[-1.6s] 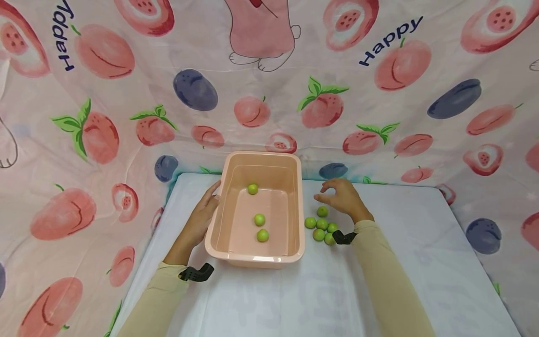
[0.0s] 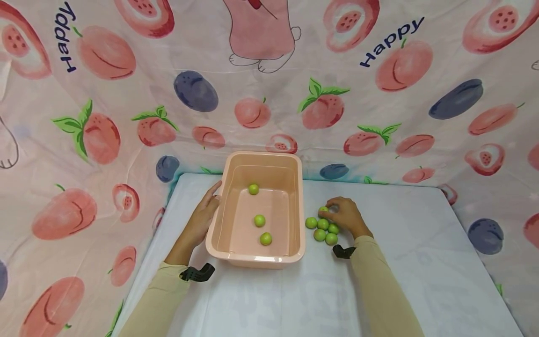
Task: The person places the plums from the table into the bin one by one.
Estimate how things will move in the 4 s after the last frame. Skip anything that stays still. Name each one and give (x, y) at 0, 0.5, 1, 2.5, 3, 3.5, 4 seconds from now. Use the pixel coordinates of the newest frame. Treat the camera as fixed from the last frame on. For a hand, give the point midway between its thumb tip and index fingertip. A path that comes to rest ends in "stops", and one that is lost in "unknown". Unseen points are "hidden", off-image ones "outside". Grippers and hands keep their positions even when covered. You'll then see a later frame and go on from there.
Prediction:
green plum: (324, 211) (324, 210) (322, 197) (297, 163) (285, 159) (275, 158) (265, 159)

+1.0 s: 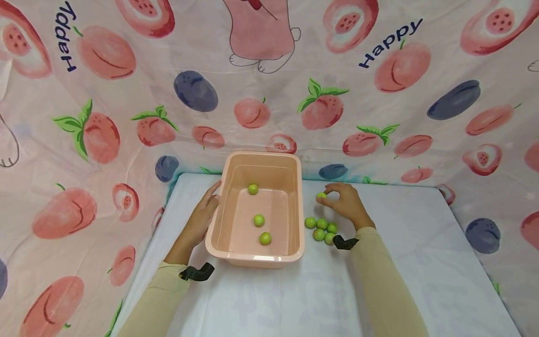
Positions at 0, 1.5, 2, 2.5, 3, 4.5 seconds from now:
green plum: (321, 197) (297, 163) (285, 159) (275, 158) (265, 159) (264, 158)
right hand: (321, 198) (296, 165) (285, 161) (274, 158) (265, 159) (262, 159)

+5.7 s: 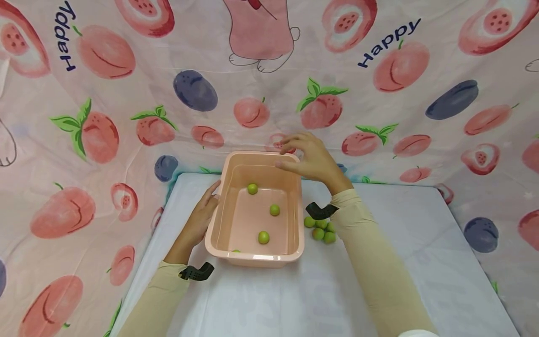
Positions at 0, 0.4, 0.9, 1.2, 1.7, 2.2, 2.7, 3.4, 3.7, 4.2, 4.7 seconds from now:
right hand: (279, 161) (305, 163) (324, 177) (329, 189) (333, 207) (332, 219) (332, 224) (332, 225) (333, 225) (334, 225) (333, 221)

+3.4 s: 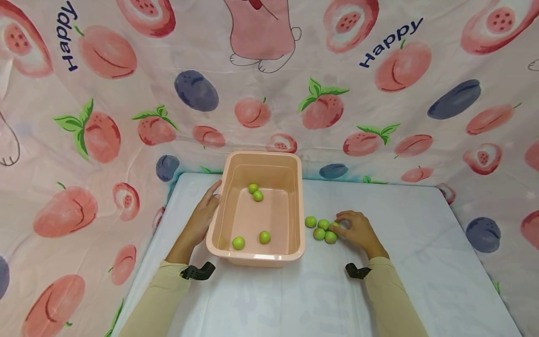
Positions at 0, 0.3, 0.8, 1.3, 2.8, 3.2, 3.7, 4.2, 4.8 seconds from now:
green plum: (334, 226) (335, 226) (337, 225) (335, 221) (313, 175) (302, 168) (285, 160) (270, 160) (261, 160)
right hand: (333, 225) (334, 225) (336, 225) (334, 221) (313, 177) (301, 170) (284, 163) (268, 162) (260, 162)

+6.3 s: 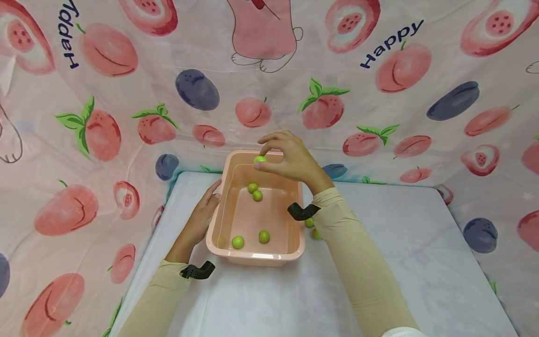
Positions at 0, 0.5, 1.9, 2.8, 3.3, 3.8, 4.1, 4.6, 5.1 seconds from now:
green plum: (259, 161) (260, 161) (279, 201) stops
right hand: (259, 163) (260, 164) (303, 168) (320, 195) (314, 211) (313, 218) stops

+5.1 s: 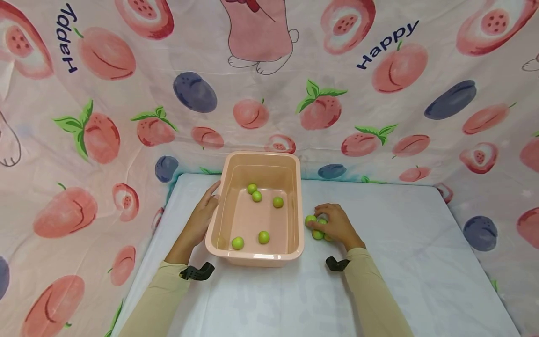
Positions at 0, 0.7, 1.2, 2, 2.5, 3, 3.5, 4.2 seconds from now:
green plum: (310, 221) (314, 206) (316, 189) (294, 167) (273, 161) (259, 161) (254, 161) (272, 217)
right hand: (312, 221) (316, 208) (318, 191) (297, 169) (276, 161) (262, 161) (258, 163) (257, 163)

